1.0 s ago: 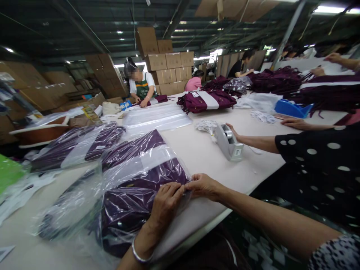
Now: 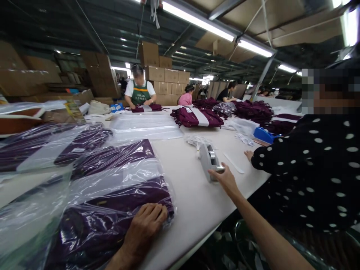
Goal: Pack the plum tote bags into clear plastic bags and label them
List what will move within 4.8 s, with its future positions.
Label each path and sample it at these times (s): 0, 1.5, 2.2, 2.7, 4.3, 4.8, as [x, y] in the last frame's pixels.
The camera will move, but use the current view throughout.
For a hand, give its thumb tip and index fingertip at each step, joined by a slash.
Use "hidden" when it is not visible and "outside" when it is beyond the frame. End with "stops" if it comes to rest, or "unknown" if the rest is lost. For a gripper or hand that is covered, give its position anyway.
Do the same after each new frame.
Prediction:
plum tote bag in clear plastic: [115, 194] [112, 196] [106, 201] [105, 203] [100, 229] [83, 239]
strip of clear tape: hidden [221, 172] [166, 213] [167, 215] hidden hidden
left hand: [163, 218]/[168, 209] [158, 212]/[166, 208] [163, 213]/[165, 209] [163, 214]/[166, 208] outside unknown
right hand: [213, 168]/[224, 161] [221, 171]/[224, 173] [167, 208]/[174, 216] [167, 215]/[173, 219] [164, 183]/[161, 179] [160, 202]/[162, 197]

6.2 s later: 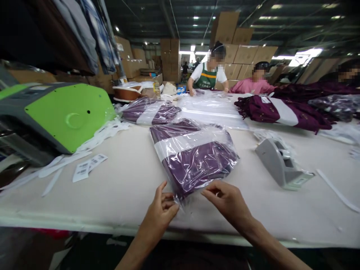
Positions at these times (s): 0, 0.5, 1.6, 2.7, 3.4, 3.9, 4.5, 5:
strip of clear tape: hidden hidden hidden [309, 161] [244, 189] [199, 192] stops
left hand: [177, 200]/[166, 183] [185, 194]/[183, 186] [191, 182]/[186, 188] [189, 183]/[184, 178] [194, 182]/[191, 177] [195, 185]/[194, 182] [198, 184]/[195, 179] [198, 182]/[193, 178]
right hand: [201, 192]/[204, 194] [187, 185]/[183, 183] [193, 208]/[187, 191] [314, 163]/[322, 162] [252, 192]/[254, 188] [202, 189]/[210, 196] [201, 192]/[211, 197] [198, 200]/[206, 193]

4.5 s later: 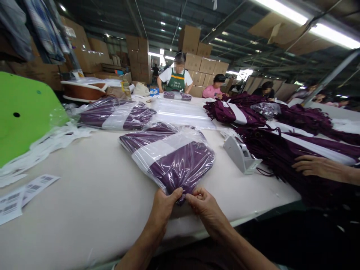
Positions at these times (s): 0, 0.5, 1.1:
right hand: [186, 195]/[195, 196] [184, 204]/[190, 194] [178, 195]/[182, 179]

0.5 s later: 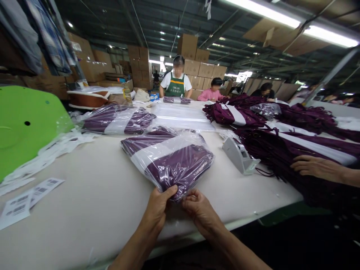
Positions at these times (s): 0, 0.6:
right hand: [181, 204]/[187, 195] [175, 195]/[179, 180]

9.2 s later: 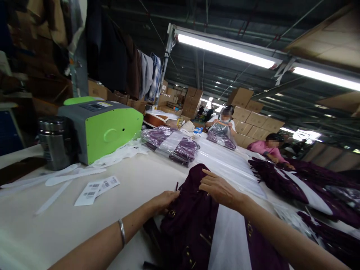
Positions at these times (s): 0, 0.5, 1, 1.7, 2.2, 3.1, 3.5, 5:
plum tote bag with white paper band: [222, 229] [216, 228] [209, 225] [211, 220] [212, 212] [213, 224] [216, 218] [213, 222]
left hand: [183, 192]/[182, 202] [174, 204]/[174, 202] [192, 174]/[183, 175] [179, 176]/[183, 172] [187, 173]/[188, 170] [185, 170]/[183, 175] [193, 174]/[188, 169] [172, 169]/[170, 172]
right hand: [203, 187]/[199, 193] [192, 192]/[191, 187] [197, 183]/[194, 175] [198, 169]/[195, 166] [193, 168]/[192, 165] [187, 167]/[188, 173] [189, 162]/[189, 171] [179, 165]/[181, 173]

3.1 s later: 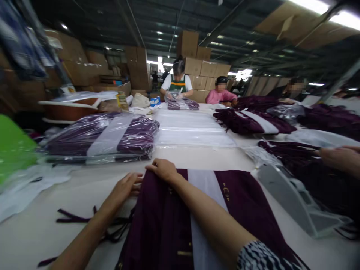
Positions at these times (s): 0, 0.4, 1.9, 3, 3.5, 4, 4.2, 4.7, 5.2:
plum tote bag with white paper band: [200, 221] [201, 217] [199, 221] [191, 221] [198, 223] [200, 217] [204, 222] [194, 220] [185, 234]
left hand: [141, 174]/[144, 178] [153, 177]/[147, 168] [115, 188]/[117, 192] [150, 210]/[149, 192] [246, 180]/[235, 182] [237, 173]/[232, 180] [235, 173]/[229, 178] [239, 177]/[229, 179] [246, 172]/[227, 176]
right hand: [144, 165]/[152, 168] [143, 158]/[152, 167] [131, 170]/[143, 174] [249, 167]/[249, 168] [257, 187]/[253, 182] unknown

